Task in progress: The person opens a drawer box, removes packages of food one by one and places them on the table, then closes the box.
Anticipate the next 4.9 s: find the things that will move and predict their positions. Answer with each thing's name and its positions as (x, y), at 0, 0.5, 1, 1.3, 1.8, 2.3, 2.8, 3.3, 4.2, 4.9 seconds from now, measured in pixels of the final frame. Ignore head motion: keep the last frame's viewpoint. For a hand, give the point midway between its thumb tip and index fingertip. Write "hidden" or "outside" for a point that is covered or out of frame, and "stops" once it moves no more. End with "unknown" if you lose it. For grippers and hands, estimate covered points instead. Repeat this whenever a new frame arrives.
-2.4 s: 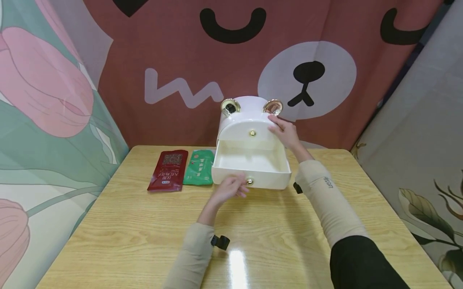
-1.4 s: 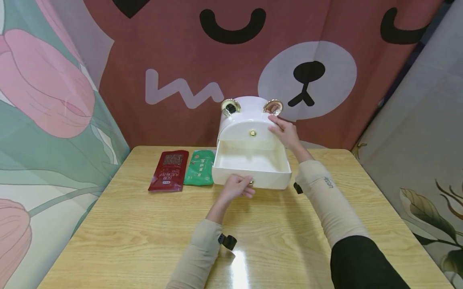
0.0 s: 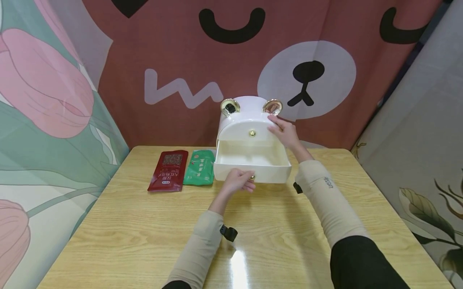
white rectangular drawer with gold knob: (252, 165) (252, 163) (253, 161) (252, 160) (252, 159) (251, 156) (251, 154) (251, 152) stops
left hand: (257, 177) (257, 175) (257, 172) (257, 170) (257, 167) (257, 161) (256, 158) (256, 154) stops
right hand: (271, 121) (271, 121) (271, 120) (271, 121) (271, 121) (271, 121) (271, 121) (271, 121) (269, 128) (271, 131)

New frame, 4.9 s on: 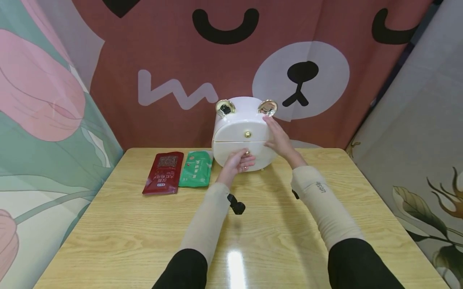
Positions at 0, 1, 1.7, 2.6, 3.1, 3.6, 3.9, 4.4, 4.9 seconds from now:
left hand: (252, 152) (248, 157) (249, 165) (249, 167) (249, 167) (249, 169) (249, 171) stops

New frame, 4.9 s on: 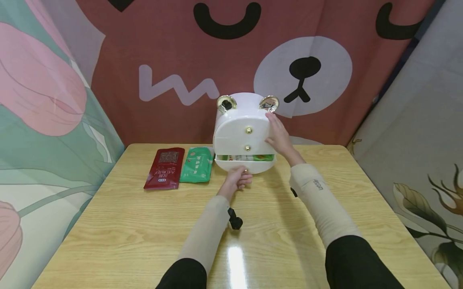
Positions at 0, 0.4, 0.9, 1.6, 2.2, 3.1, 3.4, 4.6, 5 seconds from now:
white curved drawer with gold knob: (246, 165) (246, 166) (246, 167) (246, 169) (247, 171) (247, 174) (247, 175) (248, 178) (248, 179)
left hand: (250, 171) (250, 173) (250, 175) (250, 177) (250, 180) (251, 184) (252, 185) (253, 189) (253, 191)

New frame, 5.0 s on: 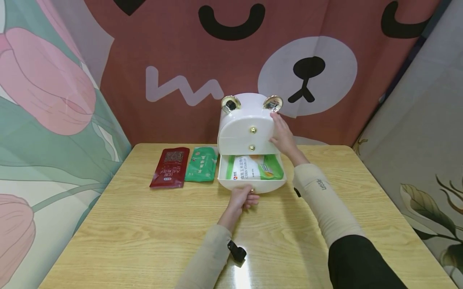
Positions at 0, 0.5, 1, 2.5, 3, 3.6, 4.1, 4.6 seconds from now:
left hand: (256, 191) (257, 194) (257, 196) (258, 198) (258, 199) (255, 200) (250, 198) (252, 192)

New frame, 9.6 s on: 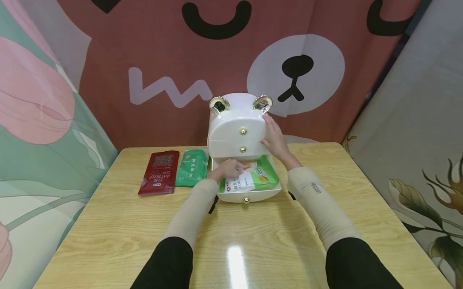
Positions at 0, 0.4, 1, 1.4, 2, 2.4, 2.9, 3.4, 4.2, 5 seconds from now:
green and white corn starch bag: (249, 175) (249, 176) (251, 175) (250, 174) (251, 175) (252, 177) (250, 178) (248, 179) (243, 181) (232, 185)
left hand: (249, 169) (249, 168) (252, 163) (250, 162) (251, 162) (251, 163) (248, 164) (246, 165) (240, 166) (226, 169)

